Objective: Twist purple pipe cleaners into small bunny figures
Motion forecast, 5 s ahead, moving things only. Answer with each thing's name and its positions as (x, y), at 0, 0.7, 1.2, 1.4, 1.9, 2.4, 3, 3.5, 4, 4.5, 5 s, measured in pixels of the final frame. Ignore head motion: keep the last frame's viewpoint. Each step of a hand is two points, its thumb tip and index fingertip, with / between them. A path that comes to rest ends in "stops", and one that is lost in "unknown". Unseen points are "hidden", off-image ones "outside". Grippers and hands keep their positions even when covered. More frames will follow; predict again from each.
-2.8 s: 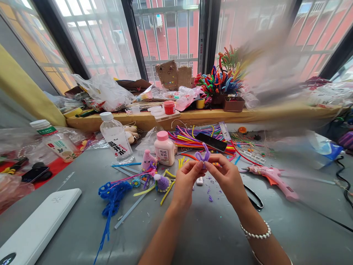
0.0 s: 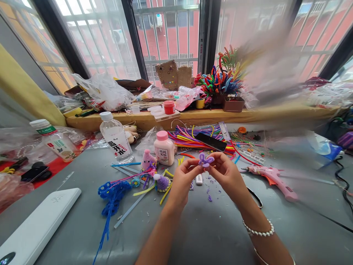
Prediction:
purple pipe cleaner bunny: (206, 161) (204, 163) (211, 161) (207, 160) (204, 161) (202, 163) (199, 159) (200, 157) (200, 158) (206, 160) (204, 159)
left hand: (204, 166)/(202, 163) (204, 168)/(199, 167) (208, 168)/(207, 164) (203, 164)/(202, 164) (203, 164)/(201, 165) (202, 165)/(200, 164) (198, 163)/(196, 162) (199, 163)/(197, 161) (198, 162)/(197, 161) (202, 168)/(204, 163) (198, 169)/(201, 169)
right hand: (206, 165)/(209, 160) (203, 167)/(206, 162) (207, 163)/(211, 161) (205, 164)/(210, 158) (208, 165)/(208, 166) (207, 167)/(204, 168) (207, 164)/(206, 165) (205, 167)/(201, 165) (207, 161)/(203, 161) (209, 161)/(206, 163) (207, 161)/(205, 162)

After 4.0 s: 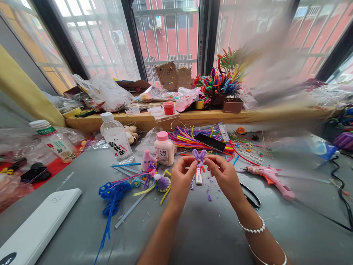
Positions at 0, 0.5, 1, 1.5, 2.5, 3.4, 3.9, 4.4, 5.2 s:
purple pipe cleaner bunny: (200, 158) (206, 160) (204, 159) (204, 159) (205, 157) (212, 158) (209, 162) (195, 156) (194, 156)
left hand: (198, 162)/(196, 161) (202, 168)/(203, 163) (197, 169)/(201, 169) (196, 168)/(199, 166) (196, 164)/(195, 162) (203, 165)/(202, 167) (203, 164)/(204, 167) (197, 161)/(197, 161) (198, 161)/(196, 163)
right hand: (206, 161)/(203, 161) (209, 161)/(206, 163) (207, 161)/(205, 162) (207, 161)/(206, 162) (207, 161)/(207, 164) (206, 163)/(206, 167) (205, 164)/(206, 169) (207, 165)/(201, 161) (206, 163)/(200, 169)

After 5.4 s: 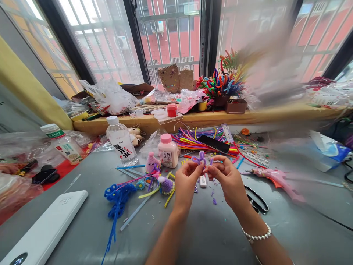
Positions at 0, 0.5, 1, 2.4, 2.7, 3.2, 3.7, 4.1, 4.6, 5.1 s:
purple pipe cleaner bunny: (201, 160) (200, 160) (206, 165) (205, 164) (203, 163) (202, 163) (205, 167) (202, 163) stops
left hand: (204, 165)/(202, 168) (203, 166)/(201, 167) (208, 171)/(207, 169) (209, 173)/(208, 172) (207, 171)/(205, 174) (207, 168)/(206, 168) (208, 171)/(206, 172) (209, 170)/(206, 168) (207, 167)/(204, 168) (206, 168)/(200, 169)
right hand: (210, 166)/(211, 162) (211, 170)/(205, 169) (211, 165)/(214, 163) (211, 171)/(208, 174) (210, 172)/(206, 166) (211, 170)/(205, 165) (210, 171)/(209, 176) (208, 171)/(209, 177) (208, 173)/(206, 179) (209, 175)/(209, 175)

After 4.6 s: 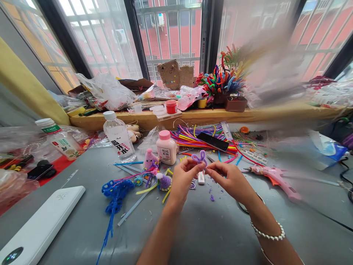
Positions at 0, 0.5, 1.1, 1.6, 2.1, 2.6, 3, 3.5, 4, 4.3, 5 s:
right hand: (206, 170)/(204, 176) (207, 172)/(207, 172) (211, 164)/(210, 161) (211, 164)/(211, 158) (211, 166)/(204, 165) (208, 165)/(204, 163) (209, 162)/(212, 160) (208, 167)/(200, 165) (209, 164)/(204, 165) (209, 164)/(205, 166) (209, 162)/(207, 165)

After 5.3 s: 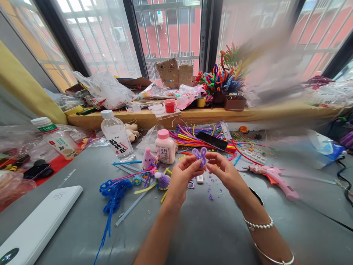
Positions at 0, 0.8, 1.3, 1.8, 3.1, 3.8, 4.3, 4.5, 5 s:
purple pipe cleaner bunny: (201, 157) (204, 161) (200, 157) (200, 156) (204, 159) (205, 159) (206, 159) (208, 163) (202, 157)
left hand: (203, 162)/(198, 160) (208, 166)/(208, 164) (207, 166)/(204, 165) (205, 165)/(207, 162) (209, 170)/(207, 168) (209, 168)/(206, 169) (209, 168)/(208, 167) (211, 173)/(211, 172) (205, 163)/(201, 161)
right hand: (206, 164)/(204, 159) (205, 167)/(203, 168) (204, 167)/(204, 168) (205, 172)/(201, 174) (217, 156)/(216, 147) (208, 162)/(208, 164) (211, 160)/(208, 164) (209, 164)/(209, 169) (206, 165)/(208, 166)

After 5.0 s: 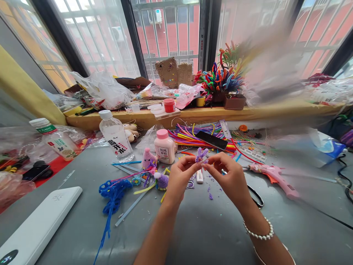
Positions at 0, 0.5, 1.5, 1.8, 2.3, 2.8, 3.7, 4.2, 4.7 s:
right hand: (205, 164)/(208, 166) (208, 164)/(206, 160) (207, 165)/(203, 164) (206, 165)/(203, 164) (209, 159)/(206, 158) (204, 166)/(201, 163) (203, 167)/(199, 168) (206, 164)/(205, 167) (204, 164)/(203, 168)

